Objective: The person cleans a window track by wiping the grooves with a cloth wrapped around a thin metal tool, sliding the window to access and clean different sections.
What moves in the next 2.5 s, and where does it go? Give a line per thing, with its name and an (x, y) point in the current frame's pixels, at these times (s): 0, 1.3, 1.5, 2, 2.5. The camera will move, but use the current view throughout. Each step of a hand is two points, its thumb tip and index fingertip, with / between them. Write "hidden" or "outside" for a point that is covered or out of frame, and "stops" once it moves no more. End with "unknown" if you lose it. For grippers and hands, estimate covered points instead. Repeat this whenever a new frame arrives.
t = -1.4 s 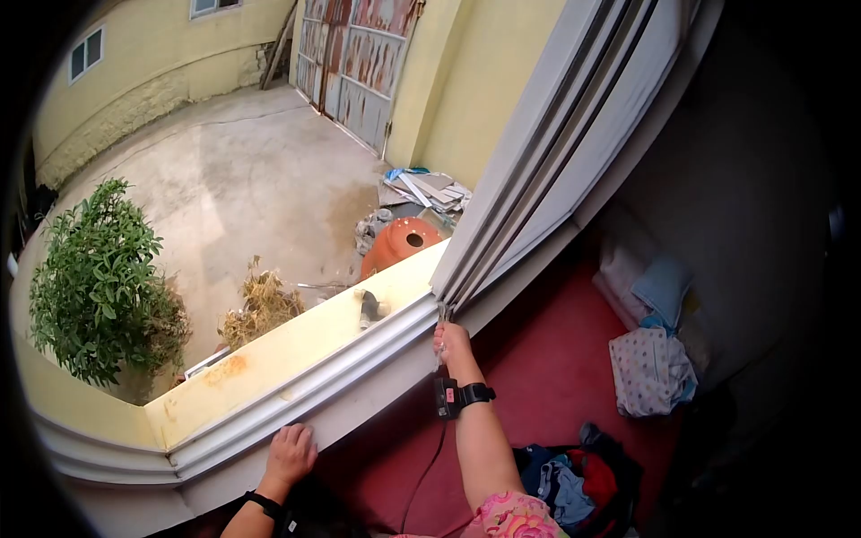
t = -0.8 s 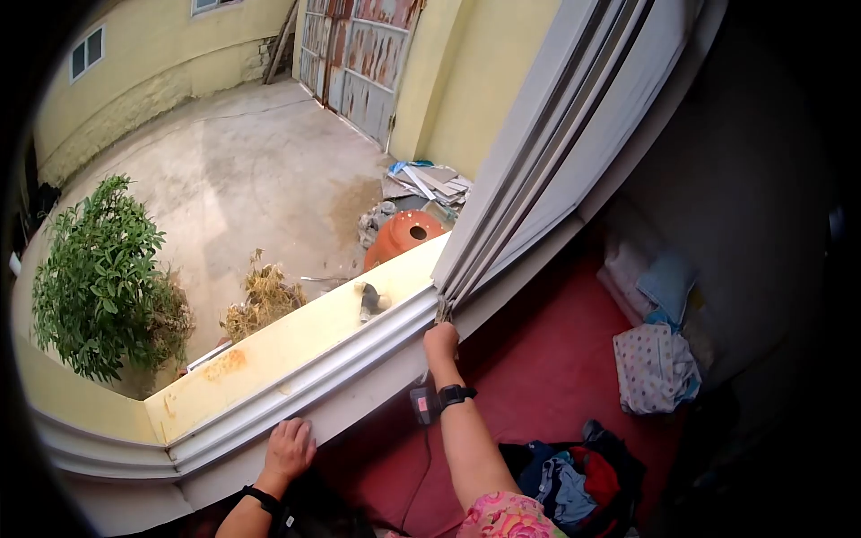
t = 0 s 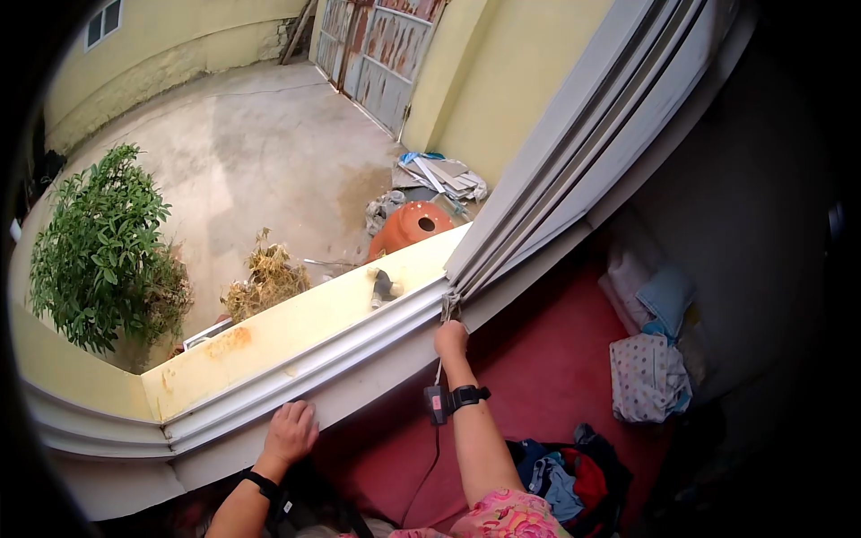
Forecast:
dirty crumpled cloth: (451, 308) (385, 389) (395, 393) (421, 356) (313, 410)
thin metal tool: (443, 350) (403, 414) (458, 454) (495, 514) (468, 485)
left hand: (316, 426)/(313, 409) (366, 403)/(371, 380) (383, 395)/(386, 384) (422, 378)/(419, 351) (297, 437)/(286, 417)
right hand: (441, 326)/(440, 332) (404, 417)/(411, 422) (458, 461)/(464, 465) (488, 513)/(493, 513) (466, 485)/(470, 488)

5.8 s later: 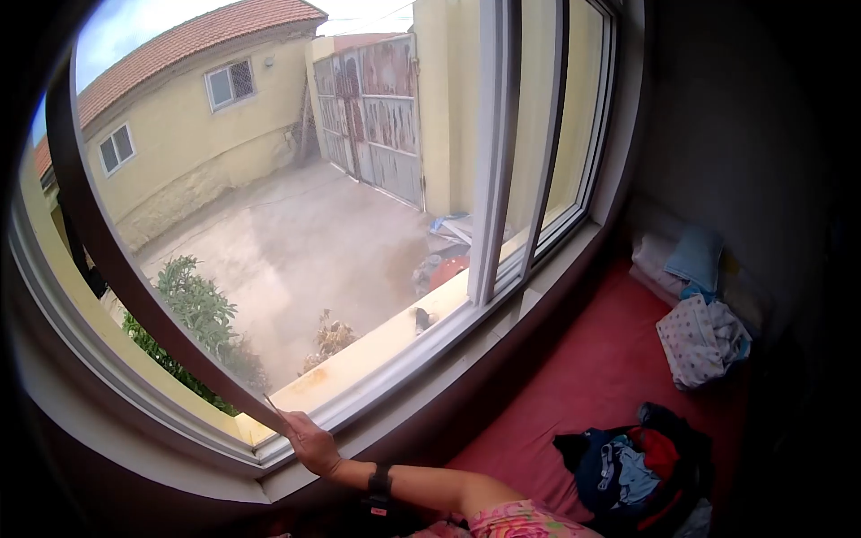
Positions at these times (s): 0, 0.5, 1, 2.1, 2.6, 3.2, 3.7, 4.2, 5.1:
dirty crumpled cloth: hidden hidden (303, 504) (412, 397) (510, 315) (480, 357) (361, 452) (274, 498) (274, 480)
thin metal tool: (274, 408) (221, 450) (305, 456) (530, 489) (544, 507) (559, 526) (531, 486) (484, 467) (481, 462)
brown-framed sliding mesh screen: (309, 175) (267, 217) (274, 230) stops
left hand: outside/(288, 537) outside (296, 497)/(298, 490) (409, 409)/(414, 396) (508, 331)/(513, 321) (482, 367)/(477, 360) (358, 459)/(358, 442) (287, 506)/(284, 494) (285, 481)/(281, 479)
right hand: (283, 433)/(274, 415) (237, 469)/(224, 449) (318, 467)/(312, 462) (525, 494)/(520, 495) (568, 534)/(561, 535) (555, 523)/(549, 523) (525, 488)/(520, 489) (476, 465)/(472, 469) (471, 459)/(469, 463)

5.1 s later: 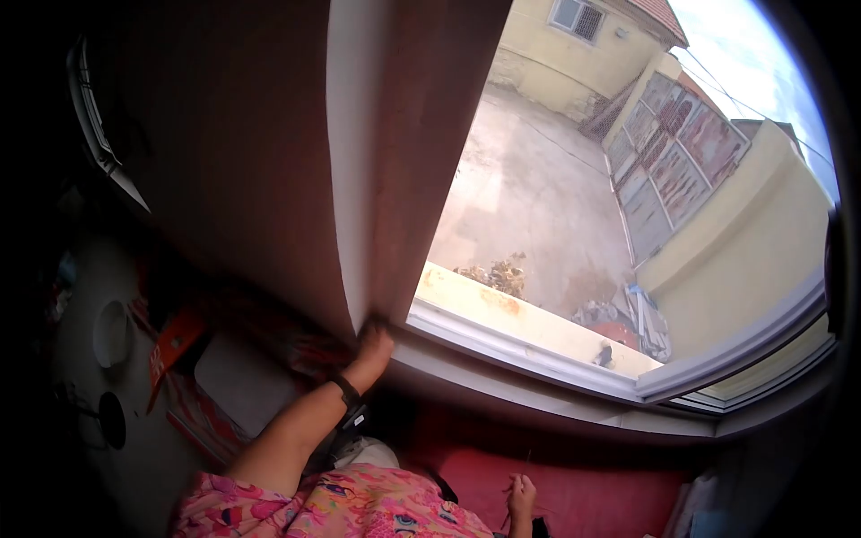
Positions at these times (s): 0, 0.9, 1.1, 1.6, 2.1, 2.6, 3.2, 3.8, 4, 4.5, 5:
dirty crumpled cloth: (375, 324) (408, 362) (429, 370) (484, 388) (520, 398) (553, 406) (562, 419) (575, 427) (571, 420) (578, 451) (605, 520)
thin metal tool: (518, 484) (507, 485) (507, 476) (497, 395) (504, 366) (563, 412) (567, 419) (587, 434) (581, 428) (585, 455) (599, 526)
left hand: (381, 334)/(381, 329) (405, 366)/(407, 364) (421, 361)/(427, 361) (480, 380)/(489, 376) (483, 385)/(490, 376) (500, 401)/(514, 392) (553, 423)/(577, 414) (569, 430)/(581, 422) (567, 422)/(577, 412) (567, 435)/(583, 426) (554, 424)/(573, 416)
right hand: (517, 475)/(509, 475) (506, 477)/(498, 477) (503, 475)/(497, 473) (486, 402)/(495, 393) (477, 387)/(488, 383) (553, 409)/(559, 407) (559, 427)/(560, 420) (579, 433)/(580, 429) (570, 429)/(570, 430) (577, 453)/(580, 453) (603, 518)/(606, 520)

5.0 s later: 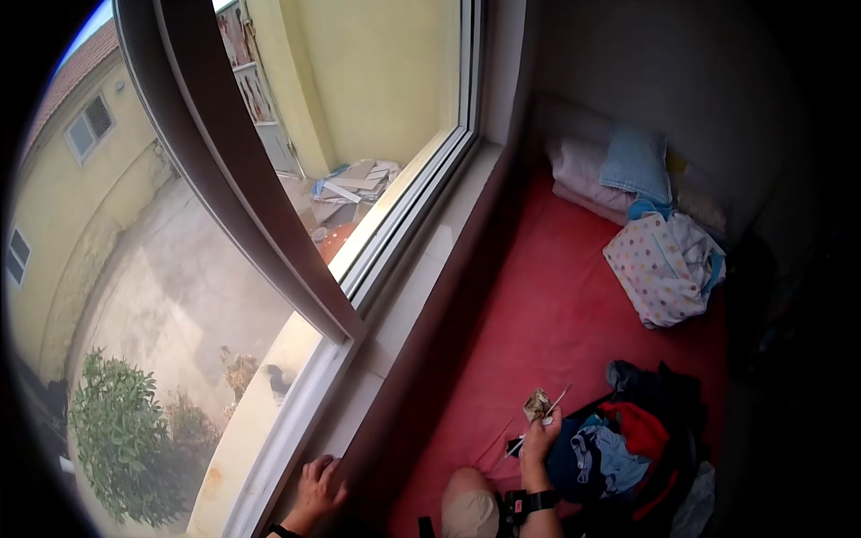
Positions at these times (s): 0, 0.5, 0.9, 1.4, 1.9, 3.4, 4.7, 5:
dirty crumpled cloth: (537, 405) (462, 275) (398, 263) (334, 268) (411, 279) (390, 144) (309, 155) (448, 222)
thin metal tool: (541, 418) (473, 285) (409, 260) (344, 253) (423, 284) (429, 137) (328, 142) (453, 236)
right hand: (533, 408)/(539, 404) (461, 277)/(467, 269) (388, 267)/(393, 261) (345, 270)/(348, 261) (407, 281)/(412, 274) (384, 149)/(391, 132) (315, 153)/(323, 145) (436, 220)/(441, 215)

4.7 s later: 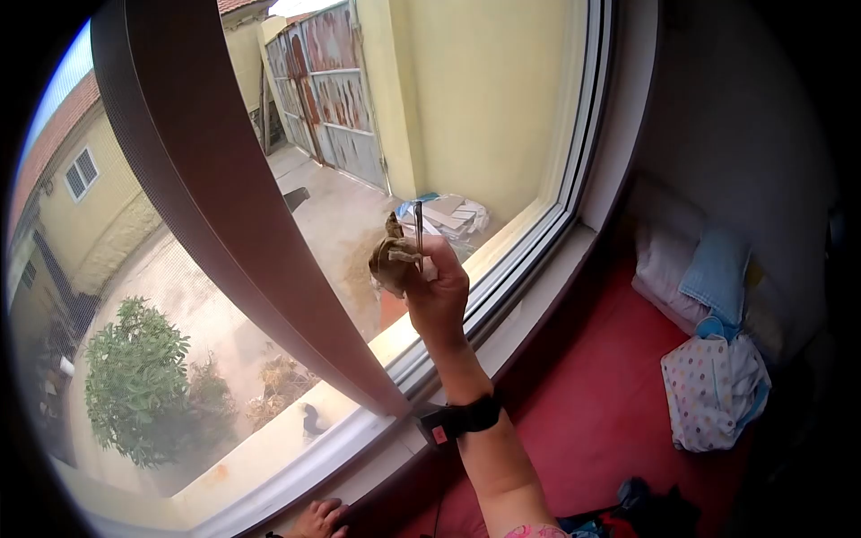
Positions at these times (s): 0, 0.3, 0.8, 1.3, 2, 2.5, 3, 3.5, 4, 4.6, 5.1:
dirty crumpled cloth: (396, 258) (524, 345) (540, 415) (564, 444) (558, 433) (558, 442) (558, 442) (558, 443) (558, 443) (560, 441) (431, 499)
thin metal tool: (420, 249) (524, 360) (534, 432) (554, 459) (560, 446) (560, 450) (561, 448) (560, 449) (561, 450) (561, 451) (442, 506)
left hand: (343, 529)/(342, 506) (346, 529)/(346, 510) (345, 529)/(345, 509) (343, 530)/(343, 510) (462, 469)/(461, 463) (496, 415)/(494, 412) (514, 418)/(515, 415) (515, 414)/(517, 416) (515, 411)/(516, 414) (460, 465)/(458, 464) outside/(346, 537)
right hand: (402, 258)/(413, 251) (512, 339)/(519, 335) (536, 415)/(542, 407) (558, 448)/(562, 440) (557, 438)/(558, 432) (556, 443)/(557, 438) (556, 443)/(556, 436) (555, 444)/(557, 436) (557, 444)/(557, 437) (556, 443)/(557, 436) (427, 500)/(427, 491)

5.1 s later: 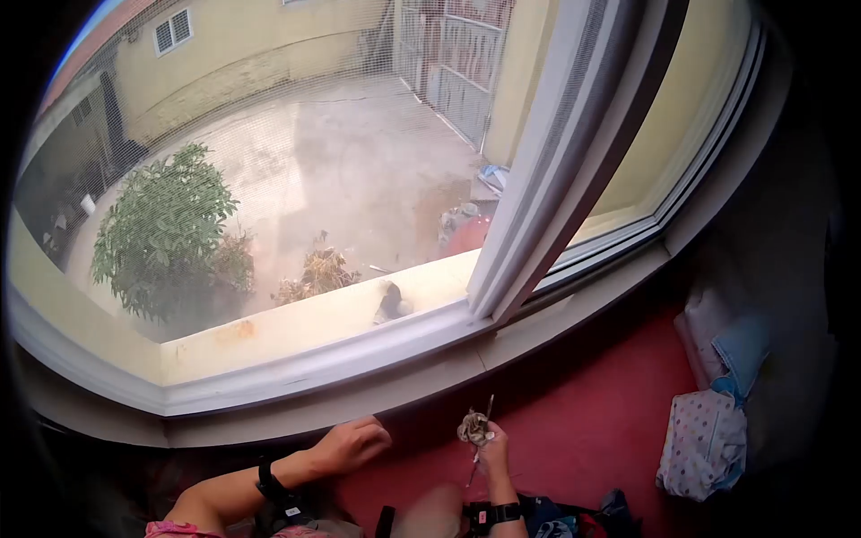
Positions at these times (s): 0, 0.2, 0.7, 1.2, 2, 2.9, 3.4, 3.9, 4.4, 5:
dirty crumpled cloth: (474, 428) (353, 425) (209, 424) (237, 412) (334, 437) (581, 306) (434, 377) (506, 340) (398, 410) (411, 391)
thin metal tool: (482, 438) (364, 433) (235, 454) (261, 440) (354, 445) (588, 304) (441, 392) (493, 360) (424, 421) (433, 421)
left hand: (383, 447)/(384, 442) (308, 438)/(308, 434) (201, 432)/(195, 427) (213, 430)/(213, 414) (328, 439)/(327, 432) (367, 430)/(385, 408) (372, 426)/(385, 405) (373, 422)/(378, 404) (389, 429)/(393, 395) (401, 395)/(397, 386)
right hand: (470, 428)/(473, 419) (346, 427)/(349, 413) (216, 434)/(216, 422) (243, 416)/(245, 406) (337, 420)/(337, 419) (583, 308)/(585, 303) (444, 393)/(445, 386) (491, 359)/(492, 354) (404, 415)/(402, 411) (423, 409)/(423, 400)

